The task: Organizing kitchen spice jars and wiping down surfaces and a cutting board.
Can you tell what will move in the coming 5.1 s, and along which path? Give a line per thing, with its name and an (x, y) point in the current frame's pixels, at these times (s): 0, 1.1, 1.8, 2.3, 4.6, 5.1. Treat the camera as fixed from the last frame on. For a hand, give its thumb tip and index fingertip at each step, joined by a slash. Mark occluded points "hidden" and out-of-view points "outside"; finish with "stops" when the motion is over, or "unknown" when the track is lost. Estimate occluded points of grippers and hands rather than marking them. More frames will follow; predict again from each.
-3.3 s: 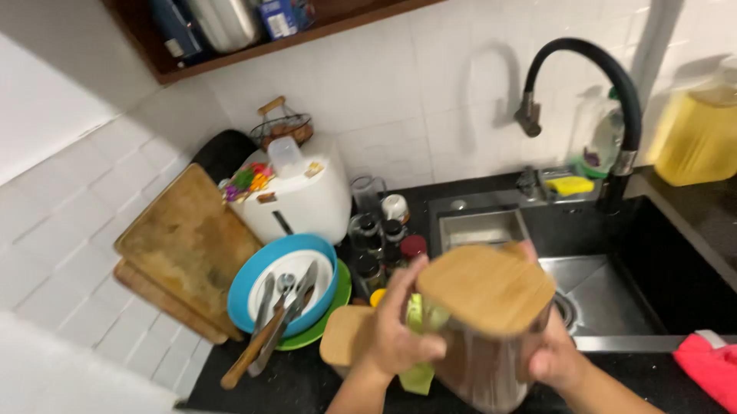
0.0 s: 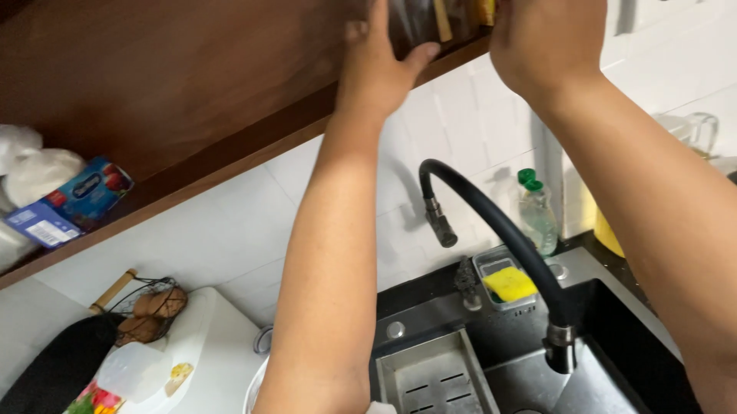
bamboo-lidded clear canister with dark contents: (432, 21) hidden hidden hidden outside outside
left hand: (432, 48)/outside outside outside outside unknown

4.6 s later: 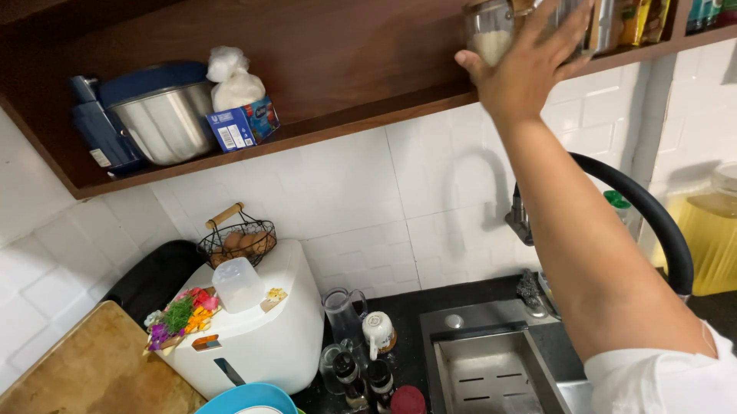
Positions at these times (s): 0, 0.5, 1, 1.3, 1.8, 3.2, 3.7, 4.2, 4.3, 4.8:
bamboo-lidded clear canister with pale contents: (495, 32) (487, 58) hidden hidden hidden (489, 7) stops
red-lidded cinnamon jar: (408, 402) (408, 402) (408, 402) (408, 402) (461, 380) (481, 37) (477, 40) (458, 41) (452, 48) hidden
right hand: (468, 60)/outside (452, 105)/(471, 52) (482, 160)/(488, 157) (443, 352)/(426, 301) (454, 396)/(454, 350) (461, 77)/(510, 38) (449, 81)/(469, 85) (421, 77)/(444, 75) (416, 85)/(433, 71) (426, 370)/(415, 340)

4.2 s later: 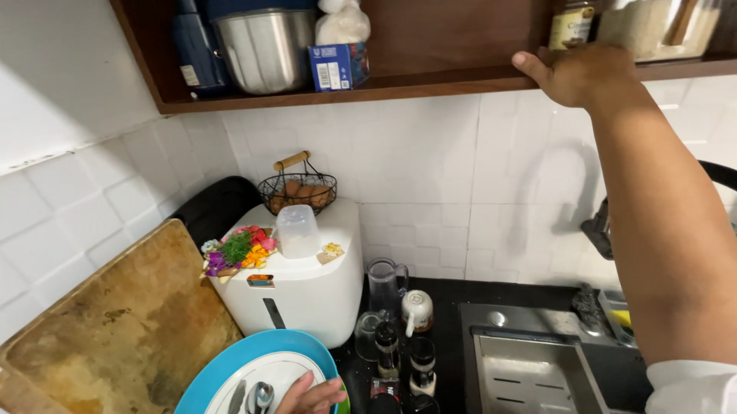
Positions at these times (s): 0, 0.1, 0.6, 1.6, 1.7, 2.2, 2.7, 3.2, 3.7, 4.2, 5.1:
small yellow-lidded jar: outside outside outside outside outside outside (504, 345) (574, 49) (559, 34) hidden hidden
black-lidded herb jar with green and red label: (385, 406) (385, 406) (385, 406) (385, 406) (385, 406) (385, 406) (385, 406) (385, 406) (385, 406) (385, 406) outside
left hand: (303, 407)/(310, 379) (300, 411)/(305, 383) outside/(325, 378) outside/(393, 380) outside/(397, 374) outside/(465, 395) outside/(431, 407) outside/(413, 404) outside/(421, 401) outside outside/(366, 403)
right hand: (523, 63)/(546, 62) (516, 71)/(535, 56) (479, 358)/(471, 329) outside outside outside/(520, 387) (497, 318)/(526, 274) (556, 69)/(614, 24) (516, 64)/(546, 72) (460, 131)/(471, 117) outside

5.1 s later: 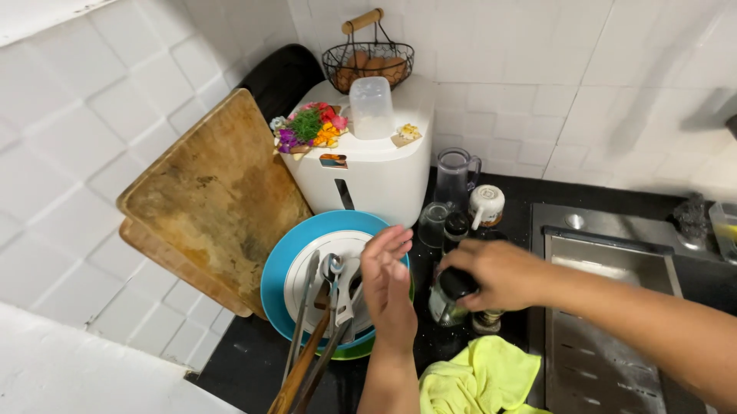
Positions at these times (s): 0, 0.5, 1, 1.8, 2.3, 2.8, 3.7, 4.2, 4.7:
black-lidded herb jar with green and red label: (451, 294) (462, 238) (549, 1) outside outside hidden hidden hidden outside
black-capped spice bottle with white powder: (466, 215) (466, 215) (466, 215) (466, 215) (466, 215) (466, 215) (472, 204) (434, 237) (418, 218)
left hand: (397, 264)/(391, 230) (439, 276)/(442, 231) (392, 253)/(388, 211) (407, 247)/(401, 215) (407, 250)/(401, 219) (387, 256)/(391, 228) (445, 248)/(430, 213) (414, 245)/(451, 225) (389, 233)/(444, 216)
right hand: (470, 310)/(443, 270) (496, 210)/(480, 180) (487, 58)/outside outside outside unknown

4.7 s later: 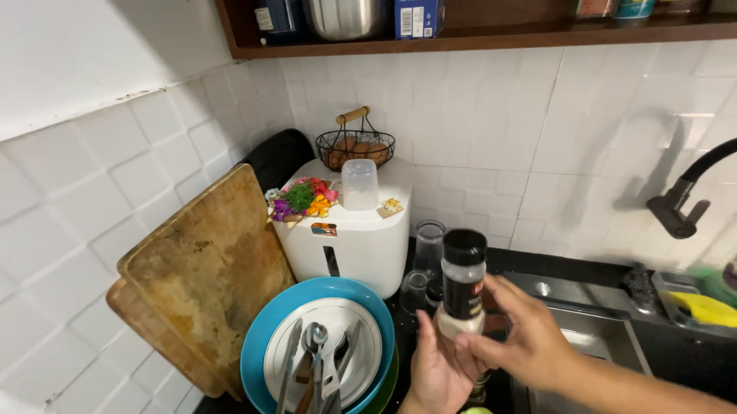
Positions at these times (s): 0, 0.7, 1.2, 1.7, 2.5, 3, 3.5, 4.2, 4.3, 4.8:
black-capped spice bottle with white powder: (463, 284) outside outside hidden hidden hidden outside stops
black-capped spice bottle, nearly empty: (476, 359) (476, 359) (476, 359) (476, 359) (474, 369) (499, 311) (446, 261) outside outside outside
left hand: (418, 309)/(470, 295) (381, 313)/(407, 294) (381, 318)/(399, 299) (374, 320)/(398, 303) (390, 314)/(409, 296) (462, 325)/(502, 324) (424, 303)/(456, 286) (410, 311)/(442, 286) (406, 310)/(440, 287) (398, 318)/(427, 290)
right hand: (464, 337)/(468, 266) outside (520, 14)/(536, 25) (525, 4)/(553, 10) (487, 386)/(473, 351) (542, 326)/(525, 258) (457, 319)/(469, 244) outside outside (465, 13)/(498, 2)

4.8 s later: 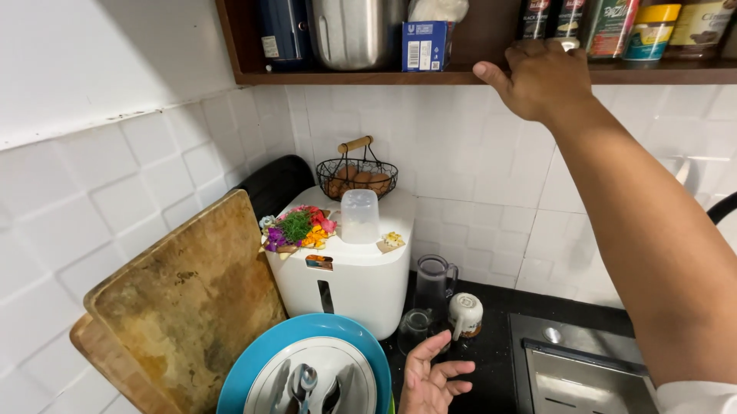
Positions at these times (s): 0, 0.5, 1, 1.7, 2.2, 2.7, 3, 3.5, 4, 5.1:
black-capped spice bottle, nearly empty: (532, 21) hidden hidden (551, 49) (551, 49) hidden hidden hidden hidden hidden
black-capped spice bottle with brown powder: (449, 348) (449, 348) (453, 345) (479, 319) (498, 187) (521, 40) (512, 49) (490, 43) hidden hidden
red and black Nescafe sachet: (436, 398) (436, 398) (436, 398) (436, 398) (436, 398) (436, 398) (436, 398) (436, 398) (436, 398) (555, 167)
left hand: (408, 368)/(439, 337) (378, 367)/(417, 337) (386, 362)/(412, 336) (486, 369)/(454, 331) (469, 369)/(421, 326) (454, 372)/(424, 333) (455, 373)/(424, 332) (458, 373)/(429, 333) (422, 370)/(397, 334) (406, 374)/(397, 349)
right hand: (482, 68)/(512, 59) (483, 126)/(500, 92) (449, 355)/(444, 320) (517, 327)/(509, 299) (478, 231)/(486, 190) (524, 55)/(556, 21) (525, 52)/(542, 43) (485, 59)/(502, 52) unknown

